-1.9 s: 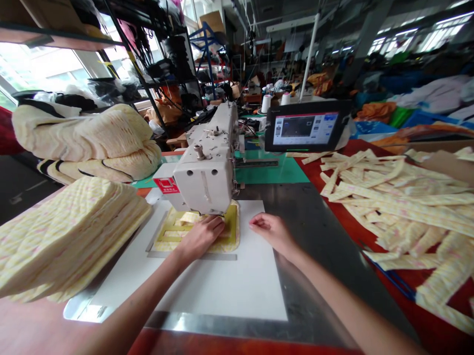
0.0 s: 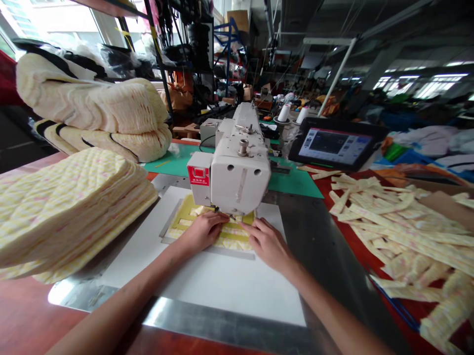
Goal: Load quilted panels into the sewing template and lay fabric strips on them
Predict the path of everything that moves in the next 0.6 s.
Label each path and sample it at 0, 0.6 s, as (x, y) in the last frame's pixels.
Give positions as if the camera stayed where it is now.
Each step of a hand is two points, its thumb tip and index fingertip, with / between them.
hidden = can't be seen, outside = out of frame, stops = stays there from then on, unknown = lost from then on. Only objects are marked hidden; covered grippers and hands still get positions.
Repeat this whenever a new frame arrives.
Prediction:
right hand: (252, 233)/(239, 222) (245, 237)/(233, 231)

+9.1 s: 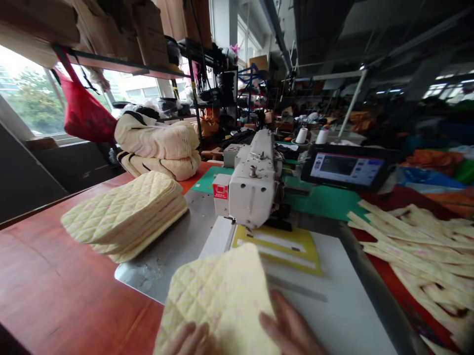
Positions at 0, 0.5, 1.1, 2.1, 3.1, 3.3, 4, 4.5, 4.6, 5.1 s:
yellow quilted panel: (218, 306) (271, 283) (274, 253) stops
yellow fabric strip: hidden hidden hidden hidden (441, 270) (430, 263) (271, 325) (265, 331) (267, 332) (268, 336)
left hand: (202, 345)/(220, 342) (229, 307)/(241, 289) (234, 261)/(240, 258) (234, 267)/(237, 263) (238, 274)/(237, 263) (237, 272)/(237, 263) (267, 271)/(265, 272) (264, 273)/(262, 271) (264, 273)/(262, 271) (265, 278)/(262, 282)
right hand: (257, 307)/(256, 295) (322, 319)/(317, 318) (318, 274)/(324, 279) (316, 278)/(322, 281) (430, 269)/(424, 255) (420, 253)/(424, 256) (272, 287)/(269, 297) (266, 276)/(266, 277) (265, 277)/(265, 273) (268, 279)/(267, 285)

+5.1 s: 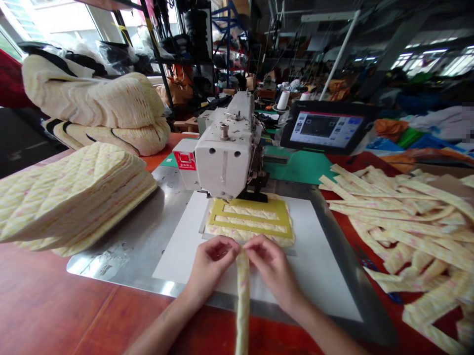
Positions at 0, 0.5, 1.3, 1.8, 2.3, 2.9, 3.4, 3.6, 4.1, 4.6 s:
yellow fabric strip: (243, 299) (246, 300) (260, 209) (256, 211) (258, 210) (259, 210) (260, 210) (263, 211) (259, 207) (263, 212)
left hand: (242, 248)/(239, 251) (240, 250)/(234, 250) (212, 251)/(217, 253) (209, 226)/(217, 223) (221, 220)/(229, 208) (221, 220)/(229, 210) (222, 219)/(228, 211) (224, 220)/(229, 214) (219, 215)/(224, 213) (221, 222)/(227, 220)
right hand: (244, 248)/(244, 252) (242, 248)/(241, 249) (230, 212)/(225, 209) (234, 216)/(222, 209) (236, 219)/(224, 210) (239, 218)/(228, 209) (243, 220)/(232, 210) (247, 220)/(235, 211) (245, 213)/(233, 204) (246, 220)/(240, 210)

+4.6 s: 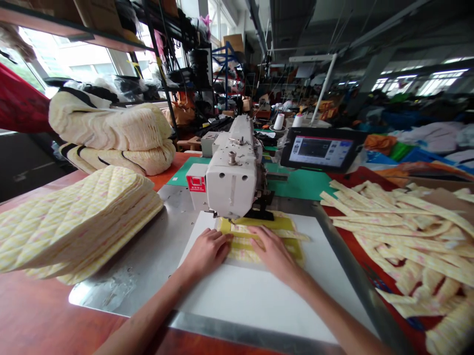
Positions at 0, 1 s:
yellow fabric strip: (270, 232) (233, 232)
left hand: (228, 243)/(233, 241) (286, 306)/(285, 291)
right hand: (253, 240)/(246, 230) (292, 306)/(295, 302)

